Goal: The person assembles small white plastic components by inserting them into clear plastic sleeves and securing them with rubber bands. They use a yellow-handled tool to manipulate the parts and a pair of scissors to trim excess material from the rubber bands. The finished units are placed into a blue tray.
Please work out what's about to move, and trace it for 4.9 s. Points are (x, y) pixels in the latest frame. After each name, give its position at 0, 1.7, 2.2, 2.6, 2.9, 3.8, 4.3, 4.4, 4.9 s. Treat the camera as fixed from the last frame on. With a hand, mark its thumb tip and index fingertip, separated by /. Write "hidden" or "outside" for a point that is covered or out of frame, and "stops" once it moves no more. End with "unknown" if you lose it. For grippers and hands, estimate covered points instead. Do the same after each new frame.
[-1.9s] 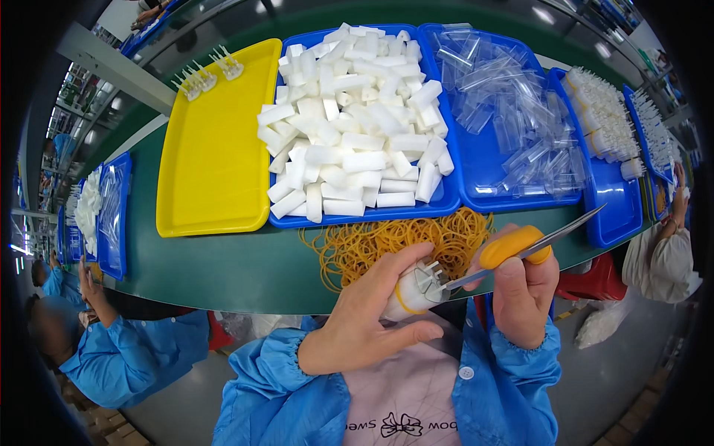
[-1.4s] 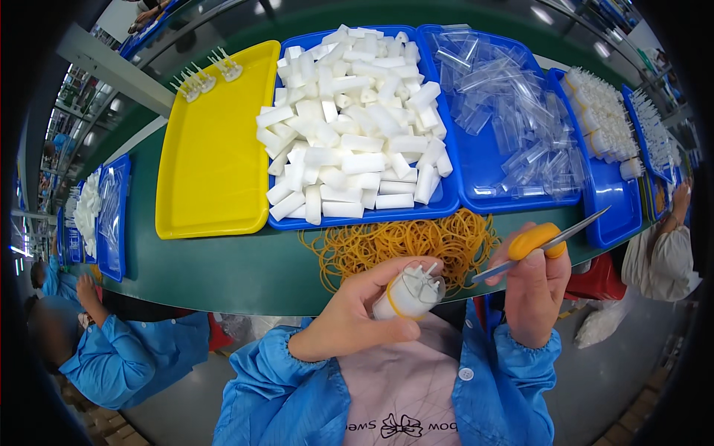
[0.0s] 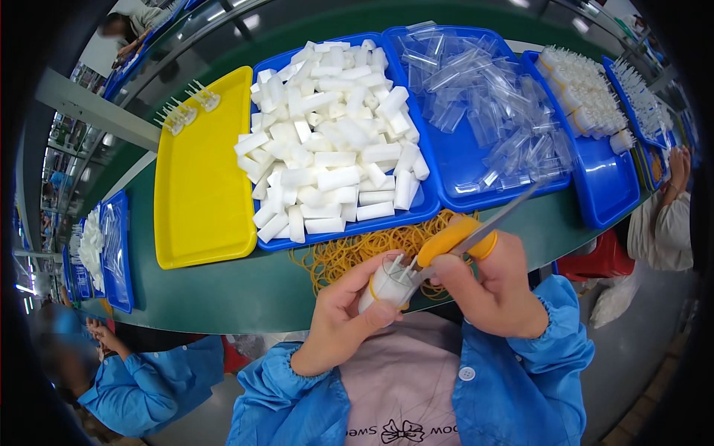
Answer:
metal tweezers: (477, 234) (515, 219) (494, 230) (532, 225) (532, 228) (533, 216) stops
rubber-banded white assembly: (388, 289) (393, 301) (392, 302) (381, 299) (382, 291) (414, 302) (413, 302) stops
left hand: (396, 304)/(394, 255) (353, 261)/(412, 266) (359, 269)/(416, 267) (352, 264)/(412, 267) (336, 253)/(413, 255) (389, 282)/(428, 258) (393, 296)/(424, 263) stops
right hand: (438, 262)/(429, 250) (498, 233)/(478, 220) (474, 249)/(456, 237) (508, 234)/(496, 224) (553, 227)/(554, 211) (410, 336)/(419, 261) (407, 337)/(413, 266) (408, 335)/(414, 267) (407, 341)/(415, 271)

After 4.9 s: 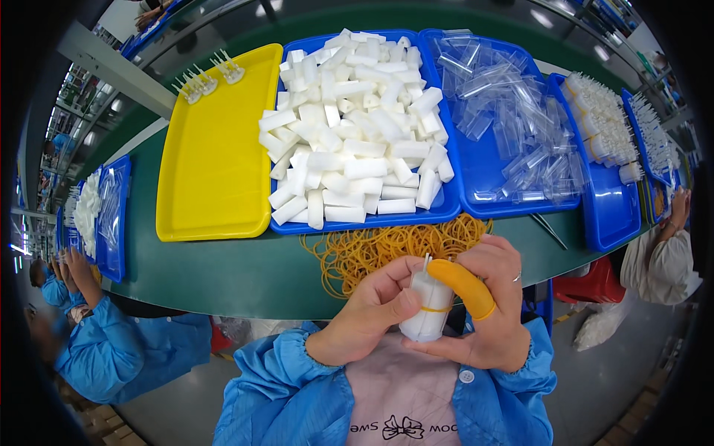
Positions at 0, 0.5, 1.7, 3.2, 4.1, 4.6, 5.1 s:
rubber-banded white assembly: (426, 306) (426, 305) (422, 300) (429, 308) (506, 313) (622, 174) (629, 173)
left hand: (412, 291)/(437, 263) (412, 300)/(440, 266) (413, 302)/(431, 264) (412, 291)/(439, 266) (450, 362)/(463, 288) (374, 294)/(363, 273) (264, 259)/(261, 249)
right hand: (417, 339)/(438, 269) (414, 343)/(434, 268) (419, 339)/(437, 270) (419, 339)/(438, 271) (513, 335)/(522, 279) (624, 173)/(638, 172) (596, 291)/(536, 258)

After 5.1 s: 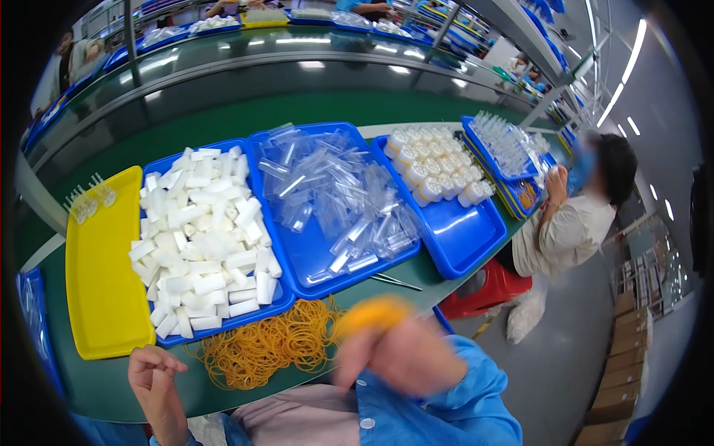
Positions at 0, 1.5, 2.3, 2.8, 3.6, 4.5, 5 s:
white pronged plastic base: (106, 195) (103, 185) (98, 288) (142, 389) (266, 409) (252, 401) (255, 402)
white foam piece: hidden hidden hidden (172, 205) (307, 348) (266, 385) (275, 391)
left hand: (159, 366)/(156, 359) (117, 191)/(112, 182) (113, 294)/(104, 280) (159, 395)/(144, 376) (269, 424)/(266, 409) (257, 413)/(245, 401) (261, 412)/(249, 398)
right hand: (400, 337)/(340, 327) (156, 179)/(165, 167) (150, 184)/(158, 170) (168, 219)/(175, 204) (317, 333)/(308, 323) (282, 380)/(268, 364) (292, 383)/(282, 371)

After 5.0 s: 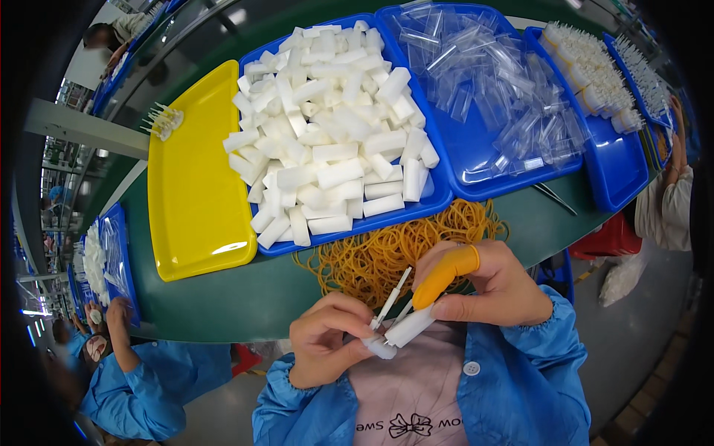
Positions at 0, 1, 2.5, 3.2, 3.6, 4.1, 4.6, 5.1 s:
white pronged plastic base: (380, 341) (374, 326) (386, 329) (252, 314) (277, 309) (284, 309) (280, 306) (293, 317)
white foam piece: (409, 327) (386, 304) hidden (242, 285) (274, 278) (282, 277) (282, 276) hidden
white foam piece: hidden (430, 187) (408, 323) (263, 287) (295, 283) (301, 283) (300, 280) hidden
left hand: (377, 347)/(367, 329) (366, 332)/(360, 321) (384, 336)/(387, 334) (249, 318)/(232, 306) (272, 317)/(259, 298) (280, 319)/(265, 299) (275, 321)/(259, 295) (282, 321)/(275, 308)
right hand: (434, 318)/(424, 300) (421, 203)/(414, 173) (408, 325)/(402, 304) (328, 234)/(305, 226) (351, 211)/(351, 188) (331, 205)/(339, 196) (330, 206)/(329, 196) (364, 160)/(356, 158)

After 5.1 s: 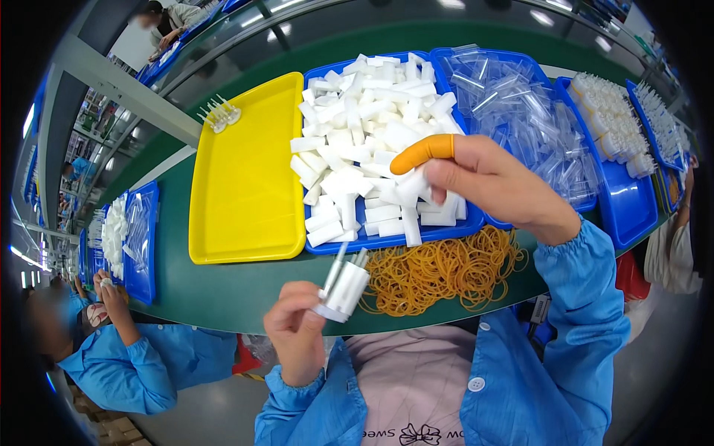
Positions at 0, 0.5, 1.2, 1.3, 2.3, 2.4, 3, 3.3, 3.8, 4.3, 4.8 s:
white pronged plastic base: (331, 309) (371, 326) (354, 297) (356, 300) (382, 318) (383, 318) (391, 321) (394, 319) (397, 320) (392, 326) (378, 305)
white foam piece: (414, 184) (394, 271) (395, 254) (393, 237) (442, 213) (442, 217) (411, 249) (415, 260) (420, 265) (409, 309) (384, 278)
left hand: (320, 312)/(316, 298) (365, 327)/(366, 321) (344, 301)/(339, 285) (346, 305)/(340, 290) (372, 333)/(381, 323) (372, 333)/(382, 323) (379, 338)/(392, 326) (383, 338)/(397, 324) (382, 342)/(401, 328) (392, 332)/(373, 303) (370, 307)/(368, 299)
right hand: (424, 178)/(414, 176) (398, 257)/(393, 253) (421, 243)/(406, 235) (418, 237)/(404, 227) (440, 217)/(432, 203) (439, 219)/(433, 206) (406, 229)/(405, 250) (420, 241)/(416, 241) (419, 244)/(425, 243) (409, 295)/(406, 281) (469, 213)/(454, 207)

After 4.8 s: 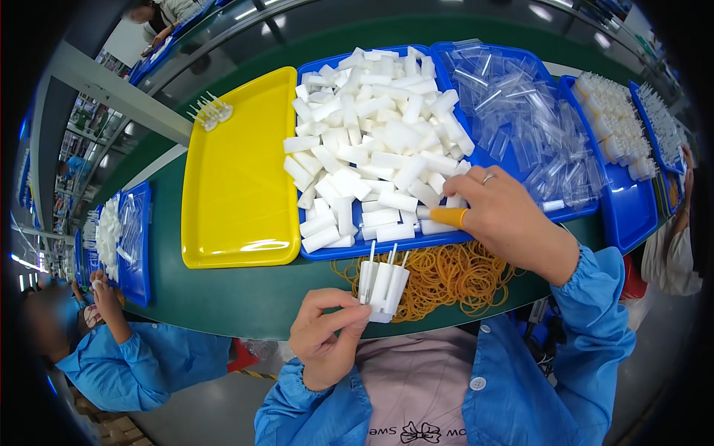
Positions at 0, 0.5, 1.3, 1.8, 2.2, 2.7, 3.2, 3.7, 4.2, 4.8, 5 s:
white pronged plastic base: (376, 313) (402, 325) (408, 325) (412, 332) (407, 341) (393, 342) (346, 301) (371, 305) (408, 330) (405, 321) (403, 320)
white foam piece: (454, 202) (437, 218) (431, 259) (447, 287) (433, 327) (429, 332) hidden hidden hidden hidden hidden
clear plastic sleeve: hidden hidden hidden hidden hidden hidden hidden (547, 117) (483, 303) (480, 312) (475, 310)
left hand: (367, 315)/(365, 308) (388, 334)/(400, 323) (395, 344)/(416, 330) (395, 348)/(417, 342) (398, 351)/(405, 357) (403, 353)/(361, 301) (343, 307)/(321, 251) (370, 314)/(349, 258) (421, 348)/(417, 309) (420, 342)/(418, 311) (418, 338)/(415, 311)
right hand: (469, 218)/(454, 211) (433, 216)/(422, 189) (432, 241)/(422, 239) (448, 269)/(453, 259) (423, 322)/(426, 305) (412, 325)/(415, 306) (521, 140)/(522, 111) (548, 133)/(541, 112) (503, 312)/(502, 270) (487, 325)/(497, 287) (487, 309)/(497, 281)

